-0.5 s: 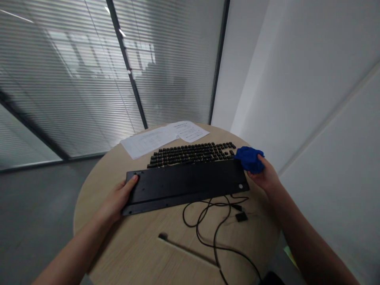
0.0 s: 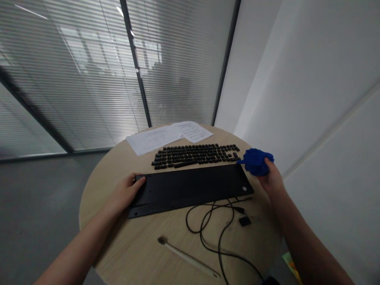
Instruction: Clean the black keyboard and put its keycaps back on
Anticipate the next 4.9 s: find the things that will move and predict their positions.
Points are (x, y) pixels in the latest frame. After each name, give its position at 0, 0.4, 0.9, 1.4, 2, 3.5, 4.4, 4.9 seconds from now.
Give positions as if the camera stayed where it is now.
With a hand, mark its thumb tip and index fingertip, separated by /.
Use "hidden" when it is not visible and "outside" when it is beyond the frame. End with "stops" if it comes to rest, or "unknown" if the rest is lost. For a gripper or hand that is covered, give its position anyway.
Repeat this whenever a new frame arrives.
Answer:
blue cleaning cloth: (256, 162) (232, 172) (188, 190) (164, 203) (151, 193) (158, 203) (237, 182) (259, 188)
black wired keyboard: (190, 188) (198, 190) (198, 192) (195, 193) (193, 194) (195, 194) (194, 193) (192, 192)
left hand: (146, 177)/(146, 179) (145, 181)/(148, 183) (142, 194)/(143, 181) (144, 222)/(148, 210) (148, 220)/(146, 210) (148, 220)/(140, 186) (150, 214)/(145, 190) (149, 213)/(145, 190)

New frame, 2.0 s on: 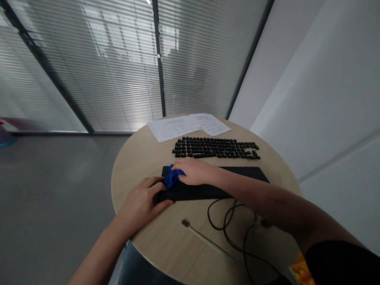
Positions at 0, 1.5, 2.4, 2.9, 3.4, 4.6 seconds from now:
blue cleaning cloth: (173, 177) (180, 187) (257, 178) (280, 188) (200, 188) (289, 188)
left hand: (171, 200)/(168, 191) (170, 200)/(164, 169) (172, 195)/(167, 172) (172, 195)/(167, 173) (170, 196)/(164, 170) (168, 180)/(160, 171)
right hand: (180, 175)/(173, 174) (188, 192)/(179, 187) (269, 184)/(256, 186) (284, 191)/(272, 191) (209, 194)/(202, 195) (280, 177)/(275, 181)

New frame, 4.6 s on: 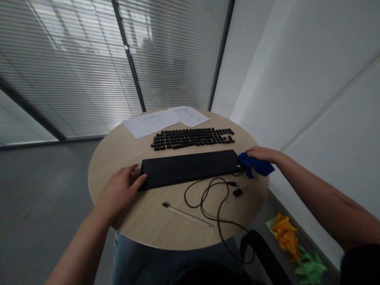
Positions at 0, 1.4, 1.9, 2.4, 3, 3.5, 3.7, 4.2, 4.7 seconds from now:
blue cleaning cloth: (255, 165) (252, 167) (255, 165) (250, 162) (300, 264) (244, 265) (233, 262) (241, 220) (275, 205)
white toothbrush: (188, 215) (188, 215) (188, 215) (188, 215) (197, 217) (184, 203) (183, 197) (179, 196) (182, 194)
left hand: (145, 174)/(138, 167) (138, 174)/(135, 173) (138, 172)/(140, 170) (139, 169)/(142, 168) (191, 217)/(189, 217) (176, 205)/(176, 206) (175, 198)/(174, 200) (172, 197)/(171, 200) (175, 197)/(178, 191)
right hand: (248, 157)/(245, 160) (250, 158)/(246, 153) (245, 160)/(240, 156) (247, 159)/(240, 155) (280, 253)/(269, 244) (236, 260)/(228, 255) (215, 241)/(206, 233) (229, 200)/(232, 204) (264, 184)/(257, 175)

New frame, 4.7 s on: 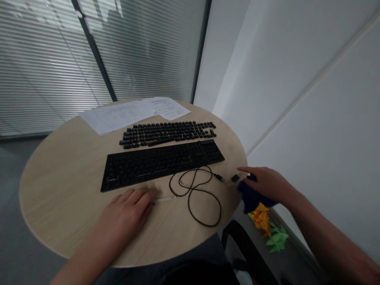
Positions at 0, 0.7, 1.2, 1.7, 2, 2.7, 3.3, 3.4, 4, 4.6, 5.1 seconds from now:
blue cleaning cloth: (253, 196) (248, 189) (244, 188) (185, 224) (206, 191) (174, 193) (183, 197) stops
white toothbrush: (157, 200) (146, 208) stops
black wire keycap puller: (236, 178) hidden hidden (153, 218) (161, 211) stops
left hand: (149, 204)/(154, 196) (202, 226)/(202, 224) (215, 222)/(215, 214) (123, 239)/(134, 228) (142, 226)/(149, 216) (151, 211)/(158, 211) (65, 110)/(73, 115) (88, 117)/(91, 121) (113, 157)/(109, 162) (106, 138)/(106, 143) (130, 127)/(131, 129)
right hand: (244, 178)/(237, 170) (238, 180)/(234, 181) (229, 181)/(228, 184) (149, 221)/(155, 219) (182, 186)/(186, 185) (178, 213)/(168, 197) (222, 115)/(215, 124) (221, 113)/(216, 124) (204, 141)/(205, 142) (208, 135)/(209, 137) (213, 132)/(214, 134)

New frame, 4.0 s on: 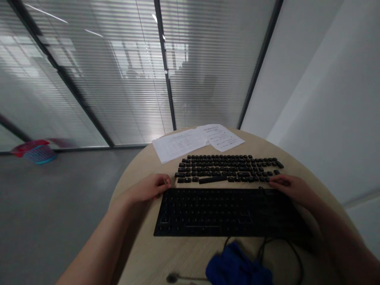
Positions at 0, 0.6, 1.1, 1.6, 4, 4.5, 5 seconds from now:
black keycap: hidden (189, 156) (189, 156) (189, 155) (170, 190) stops
left hand: (173, 187)/(168, 190) (170, 165)/(169, 169) (187, 154)/(187, 155) (189, 156)/(189, 158) (170, 195)/(173, 187) (174, 189)/(170, 191) (177, 190)/(172, 193)
right hand: (270, 183)/(269, 183) (276, 175)/(275, 176) (284, 172)/(283, 173) (285, 172)/(285, 174) stops

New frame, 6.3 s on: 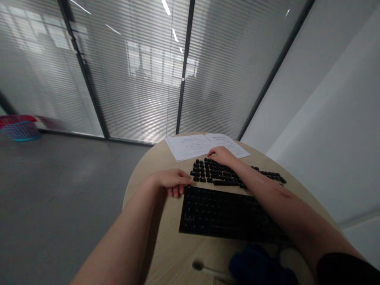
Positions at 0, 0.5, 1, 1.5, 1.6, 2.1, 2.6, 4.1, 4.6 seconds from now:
black keycap: (207, 159) (206, 158) (208, 162) (203, 186) (202, 189) stops
right hand: (209, 157)/(207, 158) (206, 159)/(205, 158) (209, 167)/(208, 166) (204, 190)/(200, 187) (204, 191)/(199, 187) (202, 193)/(199, 192) (203, 189)/(199, 190) (202, 192)/(197, 193) (202, 193)/(197, 192)

